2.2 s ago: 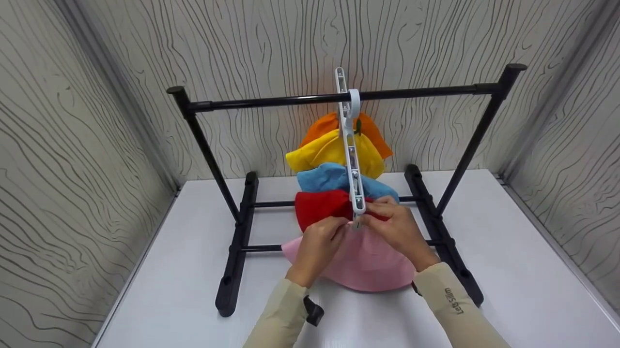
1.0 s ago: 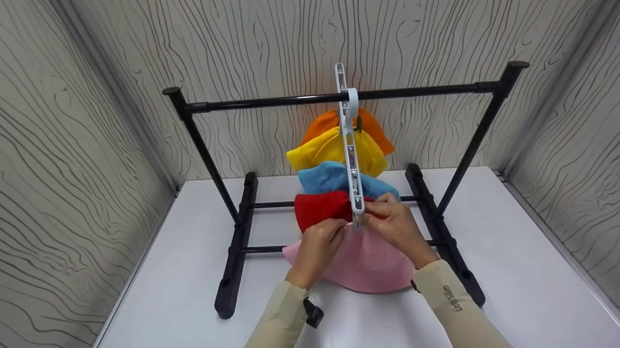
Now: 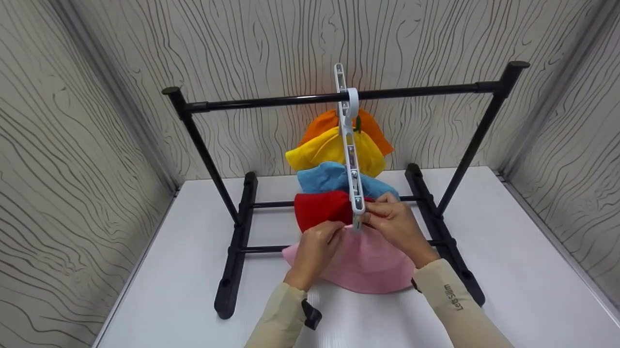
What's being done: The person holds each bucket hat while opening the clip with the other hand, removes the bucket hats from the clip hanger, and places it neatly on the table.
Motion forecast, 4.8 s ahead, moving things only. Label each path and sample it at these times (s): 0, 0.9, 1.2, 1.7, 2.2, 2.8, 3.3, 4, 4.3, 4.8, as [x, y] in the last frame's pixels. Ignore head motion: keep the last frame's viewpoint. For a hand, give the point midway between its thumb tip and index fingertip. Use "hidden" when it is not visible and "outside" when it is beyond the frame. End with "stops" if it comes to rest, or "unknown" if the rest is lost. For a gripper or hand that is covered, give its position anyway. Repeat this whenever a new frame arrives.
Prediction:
pink bucket hat: [357, 260] [355, 264] [353, 264] [352, 266] [347, 268] [338, 269] [328, 268] [313, 267] [306, 264] [295, 264]
left hand: [355, 237] [346, 240] [343, 240] [341, 241] [337, 242] [325, 240] [316, 241] [305, 238] [298, 236] [289, 236]
right hand: [366, 218] [367, 219] [367, 221] [367, 220] [368, 219] [371, 218] [375, 219] [384, 218] [388, 218] [393, 219]

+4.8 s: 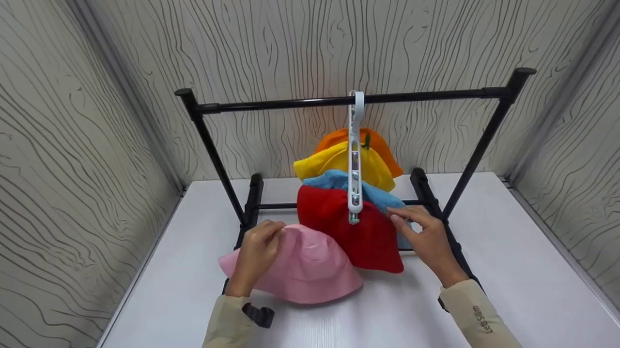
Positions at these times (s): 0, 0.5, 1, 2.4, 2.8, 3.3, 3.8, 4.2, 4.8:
pink bucket hat: [300, 265] [288, 265] [275, 263] [236, 258] [226, 262] [218, 269] [210, 273] [206, 275] [204, 279]
left hand: [294, 236] [281, 236] [264, 236] [209, 238] [194, 244] [181, 254] [168, 264] [162, 273] [161, 286]
right hand: [398, 222] [399, 225] [400, 226] [401, 231] [402, 232] [402, 233] stops

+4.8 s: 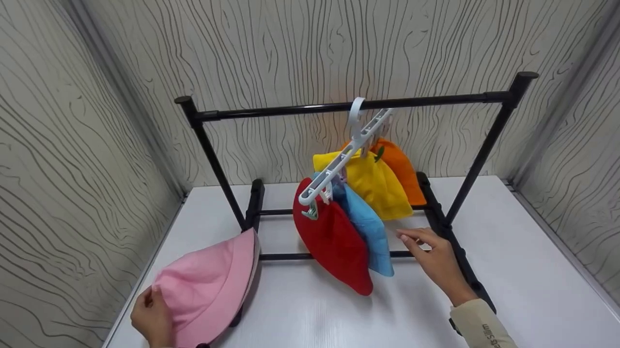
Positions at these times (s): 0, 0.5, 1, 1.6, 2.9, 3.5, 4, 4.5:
pink bucket hat: [205, 288] [200, 294] [193, 297] stops
left hand: [161, 295] [156, 310] [156, 318] [155, 323] [161, 297] [192, 260] [221, 238] [255, 220]
right hand: [407, 243] [411, 246] [409, 246] [409, 249] [414, 244] [414, 238] [407, 234] [396, 226]

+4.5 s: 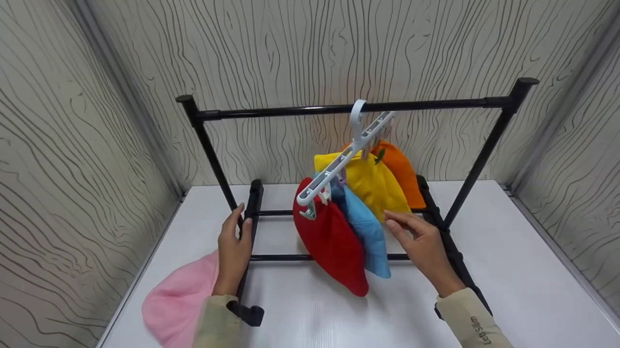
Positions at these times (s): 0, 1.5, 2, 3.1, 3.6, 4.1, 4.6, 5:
red bucket hat: [330, 243] [330, 243] [330, 243] [333, 243] [334, 248] [337, 250] [341, 251] [343, 253]
left hand: [254, 220] [308, 204] [314, 201] [320, 205] [326, 202] [325, 210] [335, 211] [341, 212]
right hand: [394, 228] [360, 209] [354, 206] [331, 200] [328, 199] [331, 201] [336, 203] [340, 204]

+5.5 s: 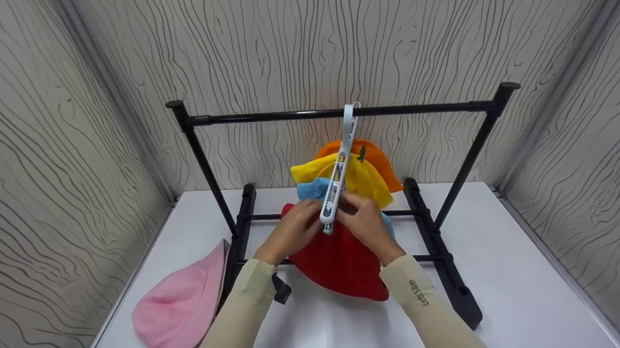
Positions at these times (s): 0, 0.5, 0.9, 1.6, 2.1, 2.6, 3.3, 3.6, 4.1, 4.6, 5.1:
red bucket hat: [335, 256] [336, 256] [336, 257] [335, 259] [337, 260] [337, 261] [335, 264] [333, 265] [332, 267] [326, 268] [321, 272]
left hand: [338, 221] [339, 224] [340, 225] [340, 228] [343, 228] [343, 231] [340, 234] [338, 235] [336, 236] [331, 237] [325, 241]

